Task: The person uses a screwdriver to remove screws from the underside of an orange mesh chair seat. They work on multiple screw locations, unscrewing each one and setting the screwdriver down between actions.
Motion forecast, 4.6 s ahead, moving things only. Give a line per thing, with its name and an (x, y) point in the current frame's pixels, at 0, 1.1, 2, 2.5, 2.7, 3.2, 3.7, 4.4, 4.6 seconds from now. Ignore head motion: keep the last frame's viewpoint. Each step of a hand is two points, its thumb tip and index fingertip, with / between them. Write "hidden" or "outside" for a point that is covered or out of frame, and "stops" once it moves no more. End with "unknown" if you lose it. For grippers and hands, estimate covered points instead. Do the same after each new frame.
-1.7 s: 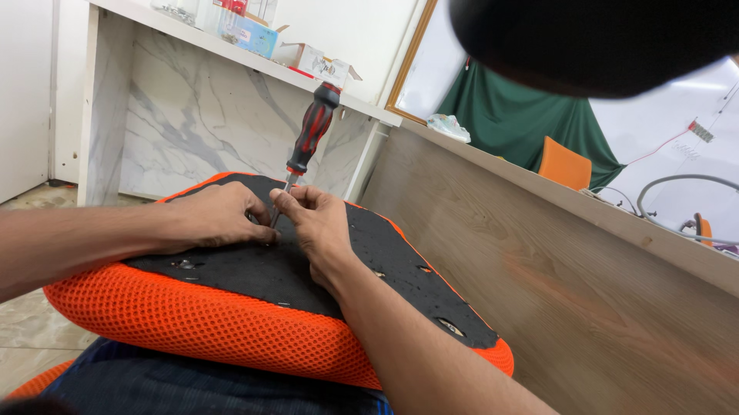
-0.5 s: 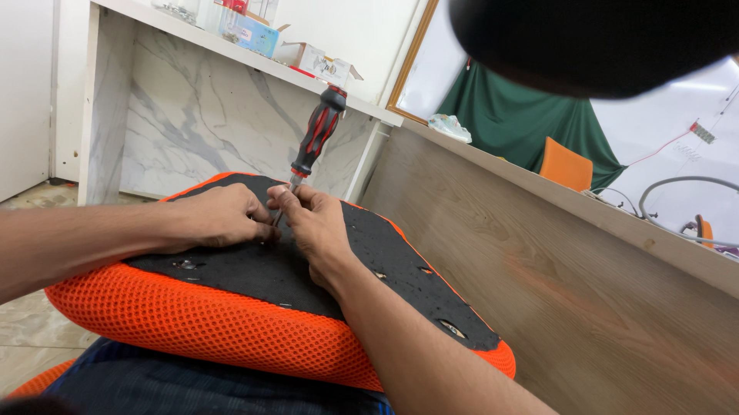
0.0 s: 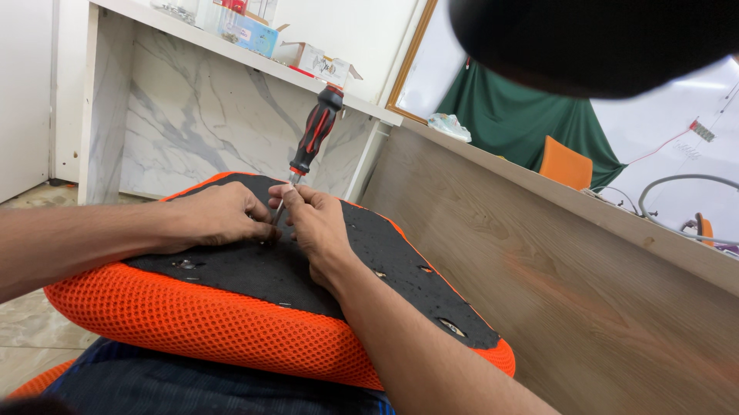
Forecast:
red and black screwdriver: (305, 154) (311, 154) (309, 153) (304, 153) (309, 154) (315, 159) (430, 209) (420, 255) (408, 254)
orange mesh chair seat: (281, 278) (283, 278) (284, 277) (281, 276) (282, 278) (283, 278) (265, 278) (258, 275) (239, 275)
left hand: (277, 239)/(262, 244) (272, 246)/(264, 235) (274, 243)/(268, 234) (273, 242)/(269, 235) (270, 249)/(261, 235) (271, 246)/(263, 238) (257, 242)/(254, 241) (251, 235)/(240, 234) (239, 234)/(210, 238)
right hand: (284, 189)/(273, 198) (278, 197)/(284, 204) (276, 192)/(282, 203) (274, 193)/(270, 195) (275, 197)/(283, 209) (282, 190)/(282, 203) (424, 228)/(423, 232) (435, 263)/(434, 278) (421, 265)/(422, 281)

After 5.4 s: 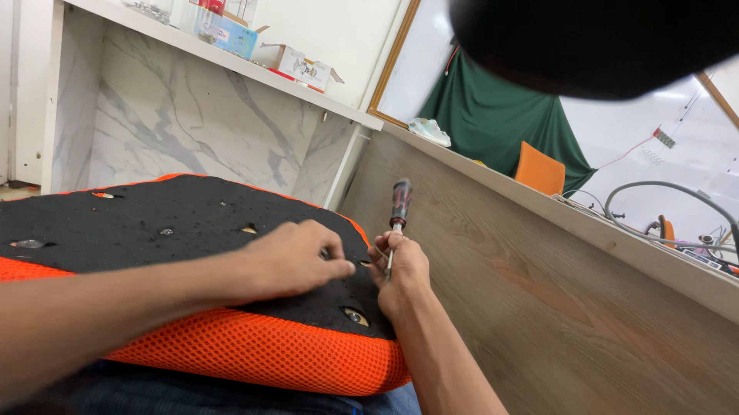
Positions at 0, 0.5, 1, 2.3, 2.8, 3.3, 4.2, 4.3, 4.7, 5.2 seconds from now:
red and black screwdriver: (397, 224) (382, 216) (396, 215) (386, 210) (384, 211) (390, 214) (390, 211) (386, 209) (388, 205) (393, 206)
left hand: (342, 271)/(324, 269) (336, 247)/(335, 272) (341, 304)/(325, 304) (332, 305)/(341, 307) (363, 322)/(350, 318) (365, 329)/(338, 321) (365, 323)/(348, 319) (364, 323)/(348, 318) (361, 315)/(360, 312) (364, 318)/(354, 318)
right hand: (390, 235)/(381, 238) (367, 243)/(357, 245) (377, 245)/(366, 236) (373, 247)/(363, 242) (370, 246)/(360, 242) (395, 227)/(364, 236) (362, 242)/(360, 235) (364, 242)/(360, 235) (369, 247)/(359, 240) (371, 249)/(365, 249)

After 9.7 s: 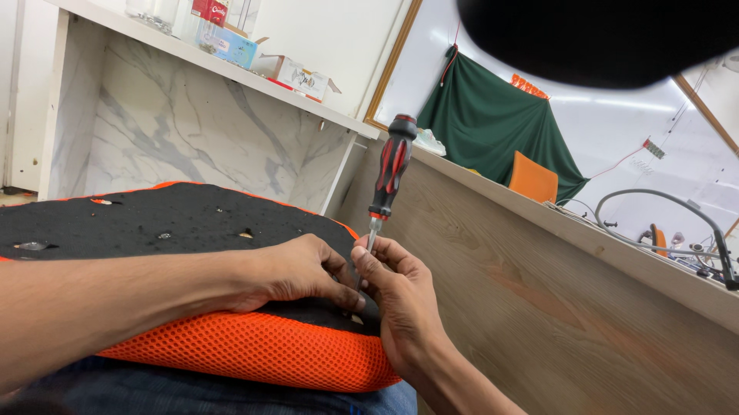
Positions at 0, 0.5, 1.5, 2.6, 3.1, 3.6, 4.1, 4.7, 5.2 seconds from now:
left hand: (358, 309)/(347, 306) (360, 312)/(348, 305) (360, 313)/(342, 308) (358, 299)/(362, 298) stops

